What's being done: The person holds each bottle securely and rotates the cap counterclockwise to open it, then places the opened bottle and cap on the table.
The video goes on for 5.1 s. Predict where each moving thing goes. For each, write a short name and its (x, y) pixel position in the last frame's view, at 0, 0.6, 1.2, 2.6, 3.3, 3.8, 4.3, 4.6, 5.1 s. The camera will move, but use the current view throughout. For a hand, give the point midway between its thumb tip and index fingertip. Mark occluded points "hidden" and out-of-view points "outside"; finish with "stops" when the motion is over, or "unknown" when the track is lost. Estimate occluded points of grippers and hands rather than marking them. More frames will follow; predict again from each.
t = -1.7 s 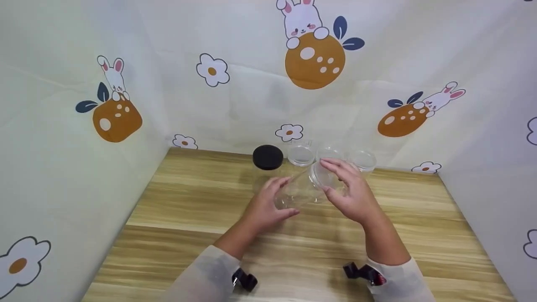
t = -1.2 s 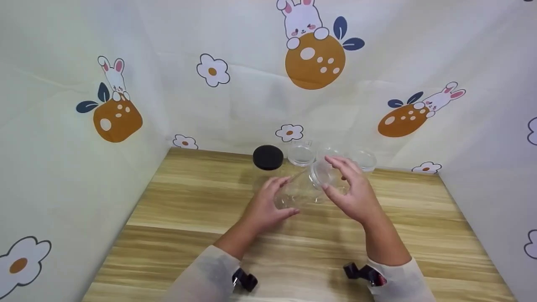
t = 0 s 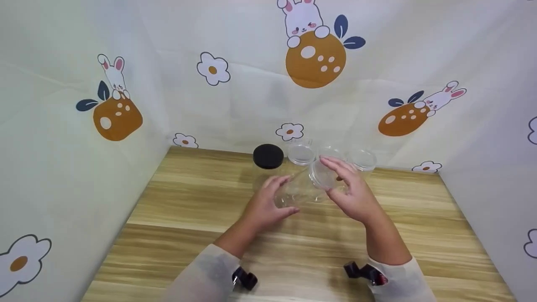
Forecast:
clear plastic jar: (298, 187) (298, 187) (297, 187) (298, 187) (298, 188) (298, 187) (293, 177) (280, 171) (255, 156)
clear screw lid: (323, 174) (324, 174) (323, 174) (323, 174) (324, 175) (324, 174) (343, 161) (361, 157) (391, 152)
left hand: (292, 196) (291, 195) (291, 195) (291, 195) (292, 195) (292, 195) (287, 190) (274, 179) (253, 168)
right hand: (320, 177) (321, 172) (316, 178) (317, 179) (318, 174) (314, 177) (336, 163) (356, 155) (388, 149)

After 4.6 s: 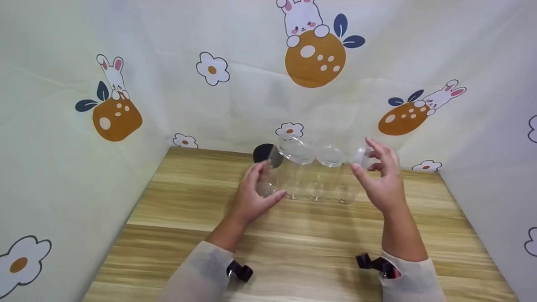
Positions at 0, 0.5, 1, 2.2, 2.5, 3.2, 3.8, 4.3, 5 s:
clear plastic jar: (280, 170) (255, 156) (226, 147) (215, 150) (212, 146) stops
clear screw lid: (361, 156) (391, 151) (397, 164) (371, 190) (370, 190) stops
left hand: (274, 179) (253, 167) (226, 158) (211, 161) (208, 159) (204, 159) (204, 163) (211, 169) (246, 178)
right hand: (356, 155) (388, 148) (397, 162) (367, 189) (365, 190) (368, 184) (374, 174) (381, 166) (381, 161)

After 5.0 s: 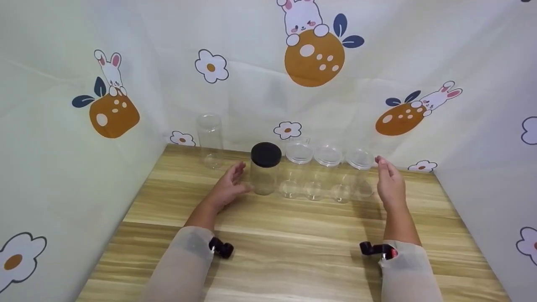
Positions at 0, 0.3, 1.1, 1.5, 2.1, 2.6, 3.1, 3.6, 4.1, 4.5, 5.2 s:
clear plastic jar: (265, 176) (265, 176) (265, 178) (264, 174) (275, 176) (288, 183) (293, 186) stops
black screw lid: (266, 154) (266, 154) (266, 155) (267, 149) (286, 156) (306, 165) (315, 172) stops
left hand: (244, 176) (250, 176) (257, 177) (258, 174) (271, 178) (285, 185) (291, 190) stops
right hand: (378, 161) (377, 159) (375, 153) (371, 150) (351, 155) (331, 164) (318, 172) (312, 176) (312, 181) (314, 174) (313, 176)

